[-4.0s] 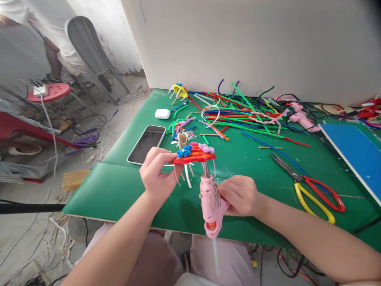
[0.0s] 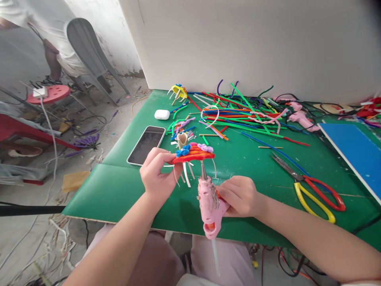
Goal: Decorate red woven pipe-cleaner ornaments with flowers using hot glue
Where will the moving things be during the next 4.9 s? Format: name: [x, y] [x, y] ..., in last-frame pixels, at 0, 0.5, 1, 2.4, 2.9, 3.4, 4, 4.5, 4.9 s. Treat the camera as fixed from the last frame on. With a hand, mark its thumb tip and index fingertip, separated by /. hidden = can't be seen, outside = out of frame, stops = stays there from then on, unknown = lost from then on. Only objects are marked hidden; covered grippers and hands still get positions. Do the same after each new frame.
red woven pipe-cleaner ornament with flowers: [193, 154] [192, 153] [179, 147] [110, 121] [111, 120] [88, 122] [83, 149] [85, 153] [84, 155]
pink hot glue gun: [210, 203] [214, 214] hidden [202, 181] stops
short white pipe-cleaner piece: hidden hidden hidden hidden hidden [138, 195] [109, 209] hidden hidden
left hand: [181, 160]/[176, 162] [178, 158]/[175, 160] [165, 151]/[162, 152] [100, 129]/[98, 146] [99, 129]/[99, 144] [72, 134]/[76, 148] [84, 165]/[64, 172] [90, 169]/[63, 172] [89, 171]/[56, 175]
right hand: [212, 211]/[215, 194] [218, 223]/[217, 202] unknown

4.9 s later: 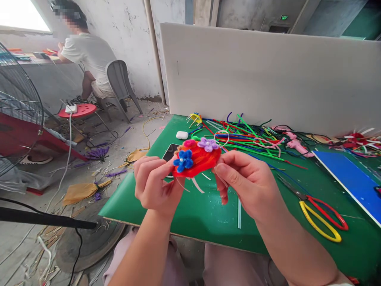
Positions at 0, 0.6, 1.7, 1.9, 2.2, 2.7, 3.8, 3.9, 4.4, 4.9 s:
red woven pipe-cleaner ornament with flowers: [197, 157] [197, 157] [190, 155] [189, 154] [191, 153] [192, 153] [192, 153] [185, 149] [182, 147] [183, 147]
short white pipe-cleaner piece: [221, 180] [222, 178] [209, 171] [207, 170] [208, 169] [208, 168] [207, 166] [199, 164] [195, 162] [194, 162]
left hand: [185, 167]/[177, 167] [185, 167]/[177, 167] [181, 164]/[169, 166] [179, 163]/[168, 166] [181, 162]/[171, 165] [182, 162]/[172, 165] [180, 160]/[171, 164] [175, 158]/[168, 165] [172, 156]/[167, 163] [173, 155]/[168, 162]
right hand: [218, 168]/[217, 173] [219, 167]/[218, 174] [230, 157]/[228, 149] [252, 148]/[256, 137] [269, 137]/[265, 141] [227, 169]/[219, 168] [228, 161]/[222, 156] [229, 158]/[224, 156] [238, 145]/[235, 144] [236, 151]/[234, 138]

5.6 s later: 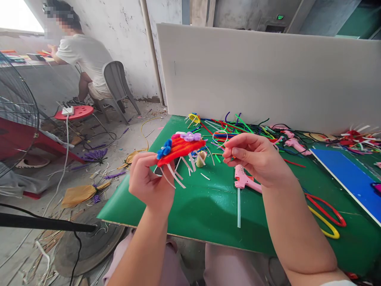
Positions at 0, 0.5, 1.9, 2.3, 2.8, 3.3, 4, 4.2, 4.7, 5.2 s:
right hand: [229, 151]/[229, 145] [229, 149]/[224, 147] [229, 153]/[229, 156] [228, 158]/[231, 146] [231, 159]/[239, 150] [227, 153]/[233, 145] [226, 153]/[225, 153] [230, 154]/[229, 156] [232, 157]/[231, 152] [229, 156]/[231, 148]

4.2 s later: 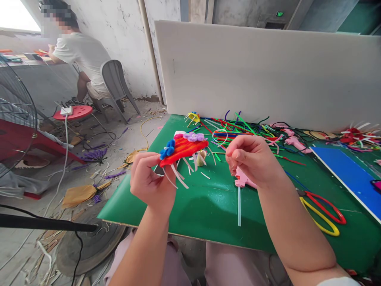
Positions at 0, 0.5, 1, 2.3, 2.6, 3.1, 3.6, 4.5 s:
red woven pipe-cleaner ornament with flowers: [183, 148] [183, 148] [183, 148] [183, 148] [183, 148] [183, 148] [186, 148] [213, 169]
short white pipe-cleaner piece: [195, 162] [194, 162] [194, 163] [194, 161] [194, 161] [195, 161] [197, 162] [224, 179]
left hand: [174, 157]/[166, 164] [173, 157]/[166, 164] [173, 157]/[166, 164] [172, 156]/[166, 164] [172, 157]/[166, 164] [173, 157]/[166, 163] [175, 157]/[168, 163] [202, 172]/[202, 172]
right hand: [230, 153]/[230, 155] [232, 156]/[231, 151] [229, 155]/[232, 147] [228, 158]/[230, 149] [229, 157]/[234, 152] [224, 156]/[229, 151] [221, 154]/[220, 149] [246, 165]/[242, 162]

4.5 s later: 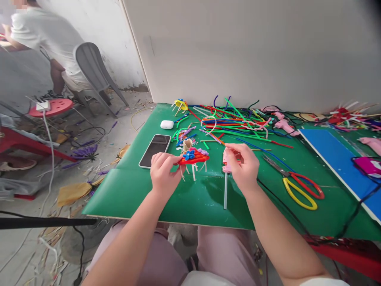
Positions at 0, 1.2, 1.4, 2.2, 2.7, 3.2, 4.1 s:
red woven pipe-cleaner ornament with flowers: [193, 157] [204, 161] [204, 161] [204, 162] [203, 161] [206, 163] [197, 159]
short white pipe-cleaner piece: [205, 166] [222, 172] [223, 172] [225, 170] [223, 171] [225, 172] [212, 167]
left hand: [182, 161]/[182, 161] [191, 166]/[191, 170] [192, 166]/[191, 169] [192, 166]/[191, 169] [190, 166]/[189, 169] [194, 168]/[193, 171] [189, 163]/[189, 162]
right hand: [227, 151]/[223, 148] [217, 165]/[218, 166] [218, 166]/[218, 165] [219, 164]/[218, 163] [218, 165]/[219, 164] [221, 164]/[221, 164] [226, 156]/[224, 150]

